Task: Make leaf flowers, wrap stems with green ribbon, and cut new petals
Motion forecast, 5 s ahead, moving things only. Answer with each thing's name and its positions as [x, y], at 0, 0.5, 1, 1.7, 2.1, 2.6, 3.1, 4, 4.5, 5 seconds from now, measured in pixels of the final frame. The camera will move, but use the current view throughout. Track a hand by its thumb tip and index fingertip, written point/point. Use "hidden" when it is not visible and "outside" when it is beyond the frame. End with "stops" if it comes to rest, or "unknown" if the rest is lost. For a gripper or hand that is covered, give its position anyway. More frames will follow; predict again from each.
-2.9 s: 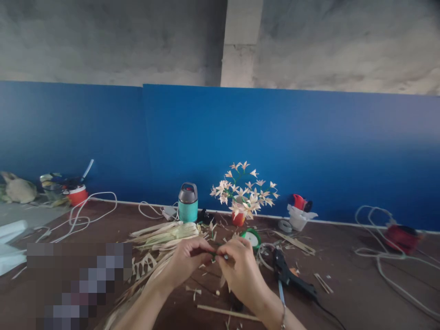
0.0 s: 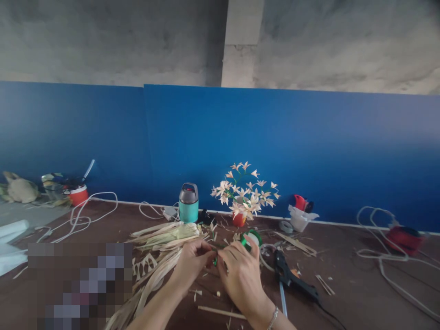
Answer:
green ribbon: [216, 261] [219, 247] [226, 241] [220, 247] [227, 255] [225, 261] [227, 239] [229, 265] [217, 259] [218, 256]
left hand: [218, 253]/[215, 256] [214, 248]/[214, 254] [213, 248]/[211, 257] [212, 249]/[214, 247] [216, 248]/[212, 259] [219, 252]/[215, 255] [213, 250]/[214, 254] [221, 252]/[214, 263] [218, 245]/[212, 260] [217, 249]/[212, 259]

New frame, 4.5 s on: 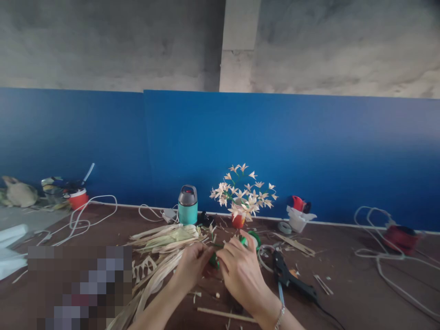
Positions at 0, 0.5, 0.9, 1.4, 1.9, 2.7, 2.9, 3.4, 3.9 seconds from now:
leaf flower sprig with green stem: [215, 258] [216, 258] [216, 255] [232, 287] [229, 277] [217, 255] [216, 258] [233, 282] [231, 282]
left hand: [217, 246]/[211, 261] [216, 250]/[210, 260] [217, 252]/[213, 257] [216, 259]/[210, 262] [214, 249]/[207, 258] [218, 249]/[217, 255] [216, 250]/[215, 256] [217, 255]/[216, 260] [219, 254]/[213, 266]
right hand: [224, 256]/[221, 266] [225, 251]/[222, 262] [222, 251]/[218, 258] [217, 265]/[219, 268] [221, 252]/[218, 256] [224, 251]/[221, 261] [222, 255]/[219, 262] [215, 261]/[220, 272] [222, 268]/[220, 266]

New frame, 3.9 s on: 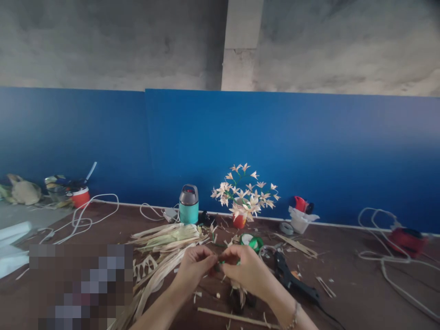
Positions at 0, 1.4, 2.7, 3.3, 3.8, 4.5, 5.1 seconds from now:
leaf flower sprig with green stem: [232, 282] [216, 259] [216, 256] [216, 256] [237, 286] [216, 261] [234, 282]
left hand: [220, 255]/[214, 266] [216, 252]/[213, 260] [215, 250]/[214, 256] [217, 251]/[215, 257] [217, 258]/[217, 266] stops
right hand: [223, 268]/[221, 266] [223, 256]/[220, 263] [225, 256]/[217, 258] [223, 253]/[220, 259] [221, 268]/[221, 273] [223, 259]/[220, 264] [219, 265]/[220, 268]

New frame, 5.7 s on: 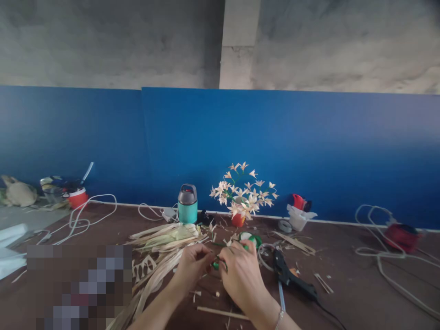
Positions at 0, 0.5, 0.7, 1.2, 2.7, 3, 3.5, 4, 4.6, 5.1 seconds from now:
leaf flower sprig with green stem: [217, 261] [218, 260] [217, 258] [235, 287] [219, 261] [233, 271] [229, 266] [229, 266] [229, 272] [210, 259]
green ribbon: [216, 265] [218, 267] [218, 262] [219, 257] [222, 251] [220, 256] [223, 252] [216, 256] [215, 260] [210, 258]
small leaf flower bud: hidden hidden hidden hidden hidden [212, 227] [210, 229] [214, 233] [218, 252] hidden
right hand: [224, 261]/[222, 267] [224, 255]/[222, 266] [225, 254]/[222, 264] [217, 270]/[221, 274] [228, 260]/[220, 265] [225, 245]/[219, 249] [217, 236]/[214, 238] [223, 244]/[215, 243] [223, 257]/[214, 260] [214, 260]/[210, 261]

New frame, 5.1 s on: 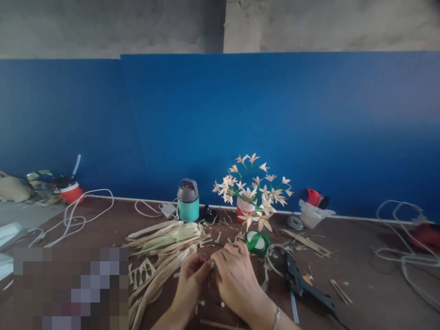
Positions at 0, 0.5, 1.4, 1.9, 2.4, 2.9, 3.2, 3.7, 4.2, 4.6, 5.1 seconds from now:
leaf flower sprig with green stem: [214, 269] [215, 264] [225, 274] [222, 272] [239, 290] [235, 286] [219, 269] [236, 290] [242, 302] [219, 270] [228, 280]
green ribbon: [214, 267] [215, 261] [219, 265] [216, 259] [220, 270] [219, 271] [217, 268] [219, 271] [225, 281] [220, 268] [221, 260]
left hand: [214, 261]/[210, 271] [216, 259]/[214, 263] [216, 263]/[212, 258] [214, 263]/[210, 262] [220, 275]/[220, 273] [219, 269]/[217, 269] [218, 264]/[214, 266] [221, 272]/[216, 272] [219, 273]/[219, 277] [217, 263]/[213, 267] [216, 269]/[218, 267]
right hand: [218, 268]/[214, 269] [221, 258]/[220, 269] [223, 265]/[217, 267] [221, 263]/[217, 266] [226, 283]/[224, 285] [225, 275]/[220, 275] [224, 266]/[222, 275] [222, 277]/[220, 278] [223, 283]/[224, 288] [222, 269]/[218, 265] [224, 271]/[220, 275]

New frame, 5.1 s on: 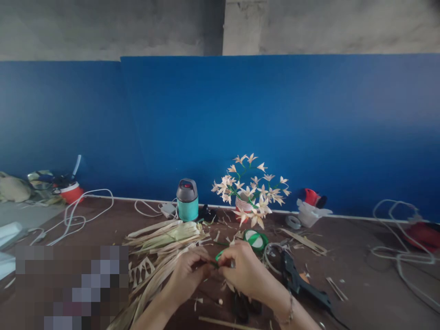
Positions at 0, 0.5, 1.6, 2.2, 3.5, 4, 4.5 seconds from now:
leaf flower sprig with green stem: [225, 277] [218, 268] [233, 285] [216, 266] [210, 260] [212, 262] [230, 287]
green ribbon: [219, 258] [220, 266] [216, 266] [216, 266] [209, 261] [211, 266] [214, 263]
left hand: [214, 266]/[216, 265] [215, 261]/[211, 263] [213, 263]/[213, 265] [216, 262]/[216, 260] [206, 252]/[207, 258] [210, 254]/[210, 263] [214, 261]/[214, 267]
right hand: [222, 269]/[218, 272] [223, 269]/[216, 263] [219, 270]/[216, 273] [221, 258]/[219, 267] [217, 254]/[211, 255] [217, 256]/[216, 264] [218, 263]/[217, 271]

